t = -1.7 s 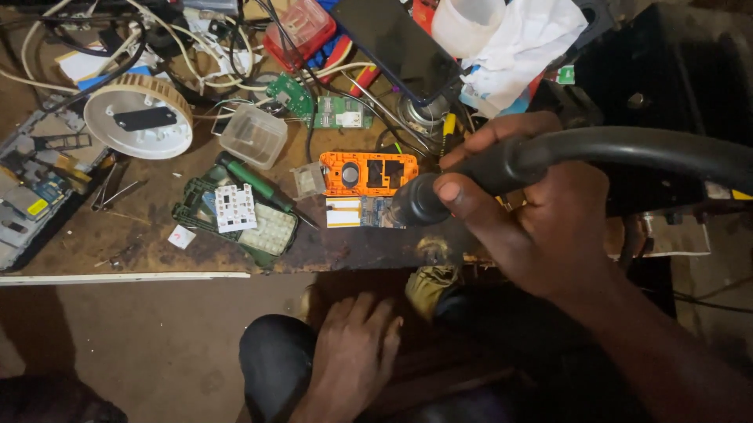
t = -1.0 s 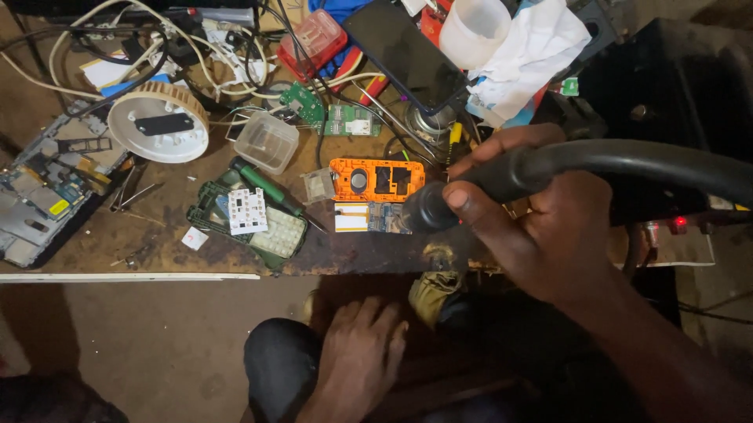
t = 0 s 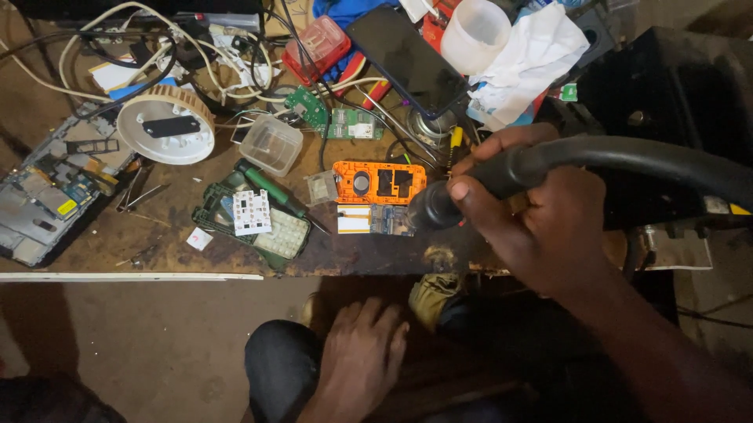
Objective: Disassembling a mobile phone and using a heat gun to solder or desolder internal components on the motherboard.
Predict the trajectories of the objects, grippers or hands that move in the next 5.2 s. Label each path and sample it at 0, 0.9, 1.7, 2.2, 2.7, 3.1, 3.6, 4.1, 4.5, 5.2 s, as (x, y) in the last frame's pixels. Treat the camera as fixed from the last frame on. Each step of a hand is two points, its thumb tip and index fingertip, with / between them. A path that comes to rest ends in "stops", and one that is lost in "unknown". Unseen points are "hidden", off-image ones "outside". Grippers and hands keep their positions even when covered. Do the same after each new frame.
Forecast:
black heat gun with hose: (498, 176) (500, 175) (495, 176) (496, 178) (492, 178) (490, 181) (496, 179) (487, 186) (487, 185) (498, 182)
right hand: (461, 183)/(474, 163) (463, 183)/(475, 156) (458, 187)/(456, 174) (458, 186)/(464, 170) (454, 186)/(467, 161) (449, 190)/(465, 163) (457, 187)/(461, 173) (447, 195)/(464, 167) (446, 194)/(462, 171) (457, 190)/(470, 172)

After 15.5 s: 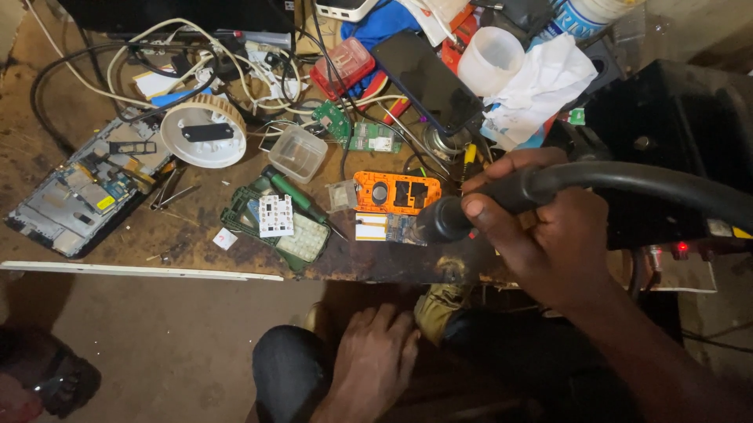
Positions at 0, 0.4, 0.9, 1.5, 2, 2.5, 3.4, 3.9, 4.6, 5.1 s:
right hand: (477, 200)/(474, 187) (477, 198)/(489, 177) (481, 197)/(484, 182) (479, 194)/(494, 172) (483, 191)/(500, 170) (485, 189)/(500, 172) (480, 195)/(484, 190) (480, 196)/(479, 189) (479, 199)/(485, 188) (481, 197)/(481, 193)

